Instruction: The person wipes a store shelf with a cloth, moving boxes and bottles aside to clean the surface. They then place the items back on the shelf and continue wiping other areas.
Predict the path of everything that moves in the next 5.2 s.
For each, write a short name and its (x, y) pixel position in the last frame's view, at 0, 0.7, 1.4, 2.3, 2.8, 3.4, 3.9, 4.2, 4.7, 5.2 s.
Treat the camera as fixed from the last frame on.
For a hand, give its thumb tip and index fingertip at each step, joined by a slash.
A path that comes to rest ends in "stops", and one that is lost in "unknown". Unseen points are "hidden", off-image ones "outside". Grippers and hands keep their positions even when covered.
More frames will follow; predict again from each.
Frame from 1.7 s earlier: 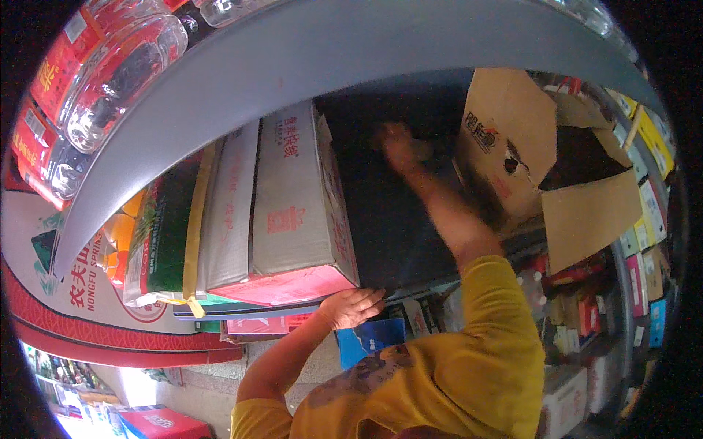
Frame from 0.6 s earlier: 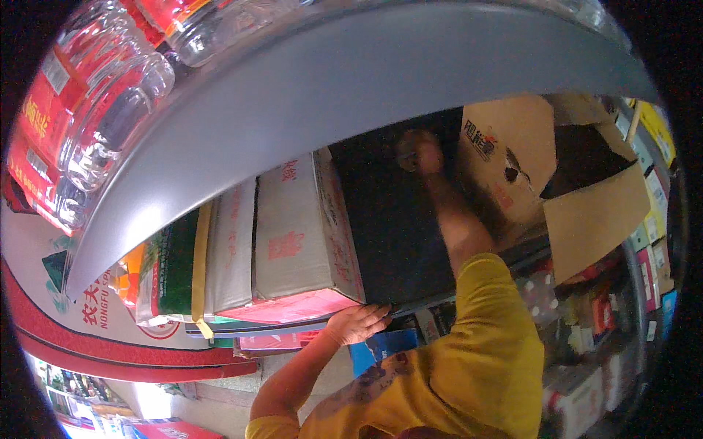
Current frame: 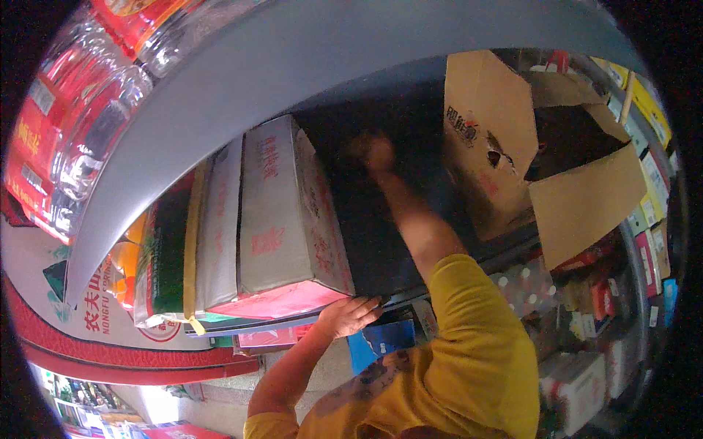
grey-beige cleaning cloth: (366, 149) (350, 155) (408, 148) (419, 223) (398, 165) (398, 235) (482, 237) (554, 236) (565, 241) (575, 233)
left hand: (366, 321)/(377, 313) (372, 319)/(380, 311) (369, 319)/(380, 311) (370, 315)/(381, 304) (371, 320)/(384, 310) (367, 315)/(379, 304) (364, 311)/(378, 292) (375, 309)/(376, 291) (457, 265)/(443, 234) (522, 169)/(463, 129)
right hand: (364, 145)/(364, 141) (338, 161)/(334, 151) (409, 157)/(400, 143) (429, 210)/(421, 186) (387, 166)/(383, 148) (396, 255)/(390, 240) (495, 253)/(494, 240) (554, 219)/(555, 211) (582, 231)/(573, 223) (588, 222)/(579, 215)

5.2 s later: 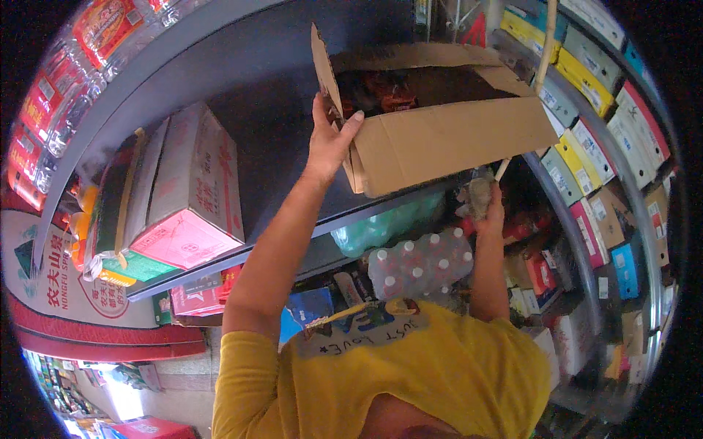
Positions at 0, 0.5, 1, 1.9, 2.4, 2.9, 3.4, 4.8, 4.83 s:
grey-beige cleaning cloth: (479, 195) (480, 183) hidden hidden hidden (402, 223) (321, 143) (357, 163) (357, 171)
open brown cardboard box: (428, 119) (433, 121) (429, 112) (458, 121) (461, 115) stops
left hand: (362, 115)/(320, 93) (351, 103)/(341, 95) (379, 107)/(348, 95) (404, 120)/(383, 96) (410, 114)/(396, 67) (417, 110)/(403, 67) (423, 103)/(429, 67) stops
right hand: (494, 184)/(483, 178) (496, 160)/(485, 156) (488, 122)/(478, 120) (520, 136)/(511, 134) (517, 143)/(507, 140) (391, 228)/(384, 213) (313, 171)/(309, 154) (360, 187)/(362, 169) (363, 193)/(363, 175)

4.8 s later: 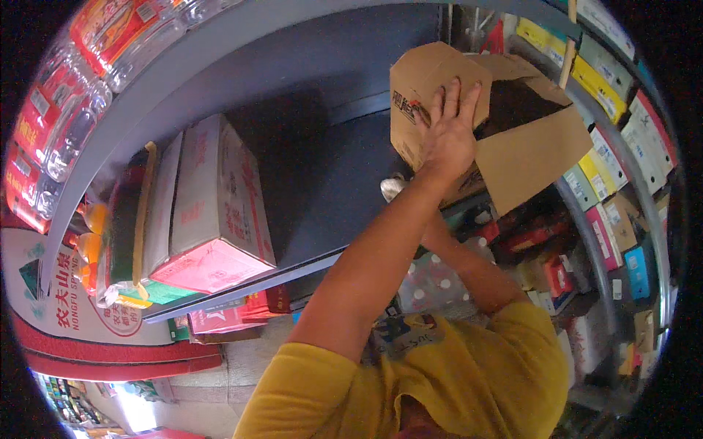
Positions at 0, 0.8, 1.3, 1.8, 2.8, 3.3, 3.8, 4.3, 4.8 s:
grey-beige cleaning cloth: (392, 188) (382, 119) (324, 142) (333, 216) (286, 231) (451, 234) hidden hidden hidden
open brown cardboard box: (485, 126) (480, 117) (481, 119) (492, 129) (482, 127) (517, 133) (482, 137) (472, 137) (444, 144)
left hand: (468, 128)/(479, 90) (469, 135)/(478, 94) (466, 134)/(475, 93) (460, 132)/(469, 89) (468, 130)/(472, 90) (445, 133)/(454, 85) (427, 133)/(407, 106) (350, 138)/(345, 126) (282, 146)/(276, 130)
right hand: (399, 212)/(398, 193) (369, 114)/(371, 115) (327, 153)/(322, 145) (349, 226)/(343, 217) (303, 250)/(292, 241) (467, 237)/(458, 230) (531, 152)/(522, 145) (545, 141)/(535, 135) (529, 173)/(515, 169)

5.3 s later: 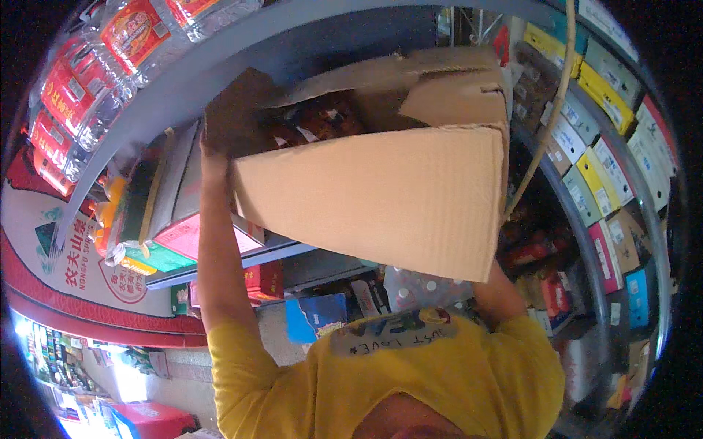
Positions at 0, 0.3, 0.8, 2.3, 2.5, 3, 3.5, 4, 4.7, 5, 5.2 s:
grey-beige cleaning cloth: hidden hidden hidden (433, 233) (416, 177) (363, 169) (384, 134) (439, 99) (373, 110) (389, 94) (332, 115)
open brown cardboard box: (368, 159) (379, 175) (374, 192) (304, 224) (303, 216) (290, 225) (285, 227) (287, 224) (285, 232) stops
left hand: (230, 139)/(218, 124) (311, 196)/(300, 158) (348, 216)/(338, 207) (247, 347)/(202, 307) (223, 347)/(200, 313) (223, 363)/(201, 327) (226, 359)/(200, 331) (226, 360)/(204, 337) (229, 367)/(206, 345) (230, 361)/(205, 341) (228, 366)/(209, 333)
right hand: (459, 202)/(444, 200) (446, 217)/(432, 214) (443, 249)/(430, 248) (426, 249)/(426, 213) (416, 206)/(412, 172) (358, 166)/(350, 155) (376, 127)/(366, 119) (435, 105)/(433, 99) (379, 121)/(372, 111) (390, 113)/(383, 105) (346, 119)/(338, 112)

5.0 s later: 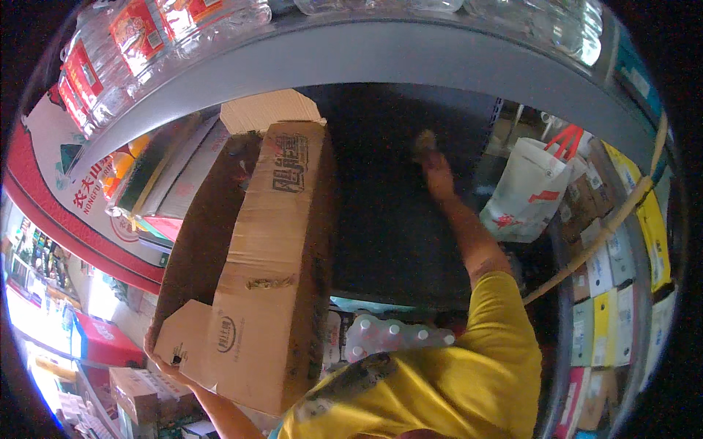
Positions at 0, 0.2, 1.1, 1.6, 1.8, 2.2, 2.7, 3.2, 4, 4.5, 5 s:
grey-beige cleaning cloth: (425, 146) (355, 150) (506, 172) (440, 178) (404, 192) (413, 296) (449, 179) (449, 205) (344, 323) (471, 282) (461, 177)
open brown cardboard box: (250, 263) (248, 267) (251, 258) (252, 256) (252, 253) (256, 252) (263, 254) (263, 261) (268, 263) (265, 260) (257, 258)
left hand: (158, 359)/(147, 332) (154, 362)/(151, 330) (176, 359)/(146, 342) (161, 356)/(145, 331) (159, 356)/(144, 330) (146, 347)/(141, 322) (160, 339)/(150, 309) (154, 343)/(149, 314) (157, 350)/(154, 315) (151, 353)/(145, 322) (168, 354)/(142, 330)
right hand: (418, 167)/(414, 156) (368, 159)/(363, 149) (506, 170)/(508, 162) (437, 193)/(435, 174) (409, 208)/(403, 186) (416, 316)/(403, 301) (443, 196)/(448, 176) (445, 228)/(445, 210) (361, 322)/(360, 308) (471, 269)/(473, 250) (453, 187)/(454, 172)

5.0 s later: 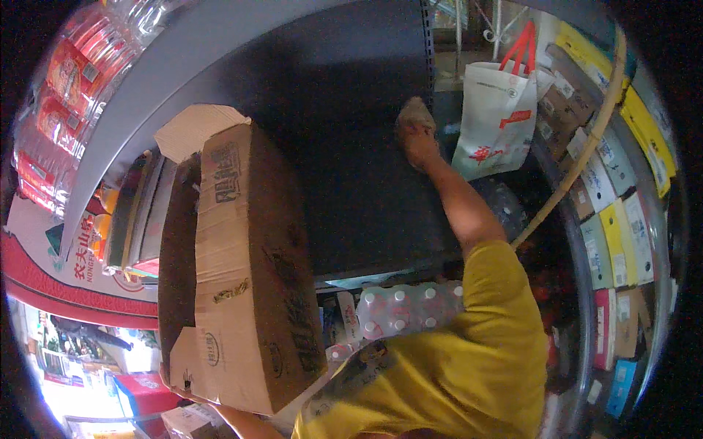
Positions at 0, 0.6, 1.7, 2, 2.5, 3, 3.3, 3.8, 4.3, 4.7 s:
grey-beige cleaning cloth: (415, 123) (395, 133) (338, 367) (343, 363) (477, 214) (494, 238) (499, 98) (300, 92) (237, 134) (429, 72)
open brown cardboard box: (236, 269) (233, 274) (245, 259) (261, 259) (325, 180) (333, 175) (333, 175) (305, 180) (307, 176) (323, 174)
left hand: (185, 383)/(159, 369) (188, 393)/(164, 375) (204, 337)/(213, 319) (221, 333)/(236, 313) (397, 283)/(378, 252) (248, 278)/(244, 272) (190, 223)/(174, 206) (209, 203)/(173, 184) stops
right hand: (410, 136)/(406, 120) (385, 133)/(381, 119) (336, 359)/(335, 330) (349, 343)/(350, 325) (478, 189)/(476, 178) (514, 207)/(521, 193) (510, 57)/(509, 34) (294, 97)/(296, 78) (247, 136)/(233, 125) (431, 75)/(422, 64)

